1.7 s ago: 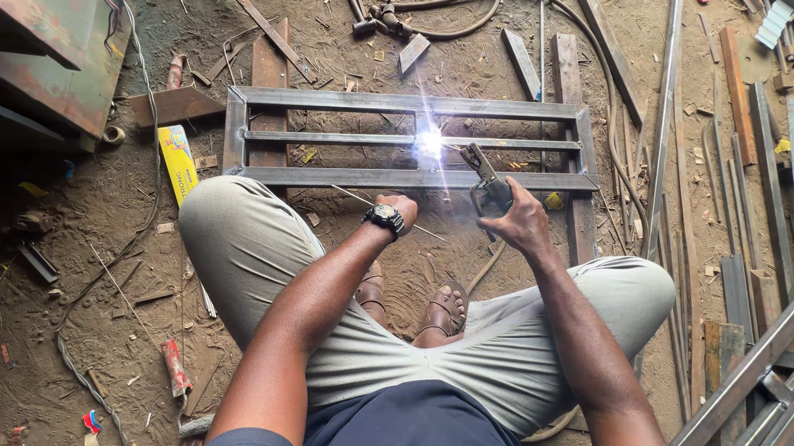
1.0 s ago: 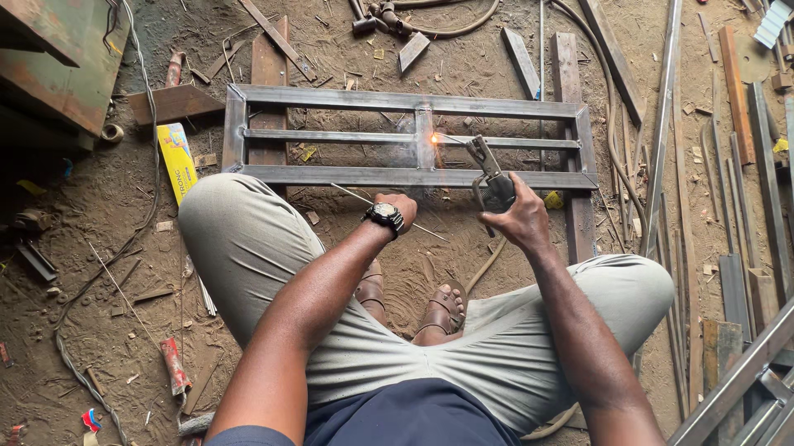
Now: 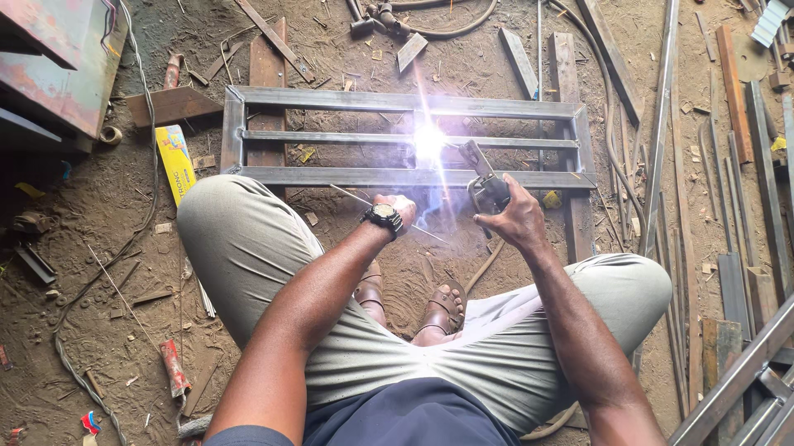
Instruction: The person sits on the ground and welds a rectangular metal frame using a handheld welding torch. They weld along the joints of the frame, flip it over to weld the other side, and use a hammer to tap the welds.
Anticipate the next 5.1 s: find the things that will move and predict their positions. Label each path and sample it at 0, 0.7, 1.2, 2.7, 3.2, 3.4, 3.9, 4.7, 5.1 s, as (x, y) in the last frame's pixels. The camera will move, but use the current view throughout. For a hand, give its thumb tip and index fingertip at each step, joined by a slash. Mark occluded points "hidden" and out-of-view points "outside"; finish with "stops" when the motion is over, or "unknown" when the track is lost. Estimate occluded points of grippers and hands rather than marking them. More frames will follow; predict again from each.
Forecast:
welding electrode holder with cable: (485, 181) (501, 179) (497, 205) (484, 208) stops
right hand: (478, 219)/(509, 174) (489, 219)/(523, 170) (490, 247)/(519, 197) (480, 248)/(505, 198) stops

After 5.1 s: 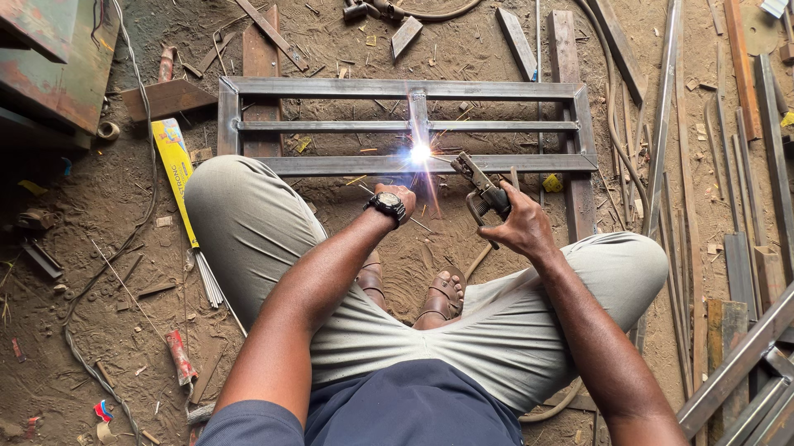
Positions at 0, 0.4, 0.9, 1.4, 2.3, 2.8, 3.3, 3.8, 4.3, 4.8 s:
welding electrode holder with cable: (484, 192) (484, 191) (486, 190) (487, 190) (540, 167) (768, 173) outside (752, 200) (630, 156) (620, 125)
thin spare welding rod: (395, 208) (395, 208) (395, 208) (395, 208) (383, 155) (572, 91) (638, 104) (627, 84) (564, 62) hidden
left hand: (406, 204)/(403, 207) (406, 202)/(404, 205) (405, 204)/(404, 204) (405, 206)/(402, 207) (400, 163)/(393, 161) (523, 104)/(533, 100) (588, 123)/(602, 108) (569, 113)/(580, 98) (519, 85)/(524, 76) (501, 73)/(500, 79)
right hand: (481, 230)/(504, 183) (482, 230)/(507, 183) (481, 230)/(508, 182) (483, 229)/(508, 181) (519, 202)/(559, 168) (696, 205)/(793, 177) outside (714, 240)/(789, 210) (602, 184)/(654, 161) (589, 148)/(627, 138)

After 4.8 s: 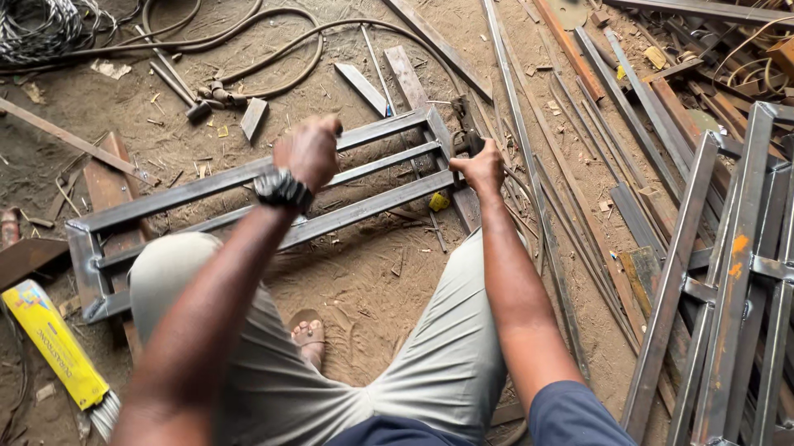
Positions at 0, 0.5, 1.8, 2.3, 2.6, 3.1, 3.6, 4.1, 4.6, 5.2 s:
left hand: (323, 135)/(327, 138) (303, 72)/(291, 70) (319, 128)/(303, 132) (317, 141)/(304, 139) (319, 142)/(309, 138) (321, 140)/(313, 137) (319, 142)/(307, 139) stops

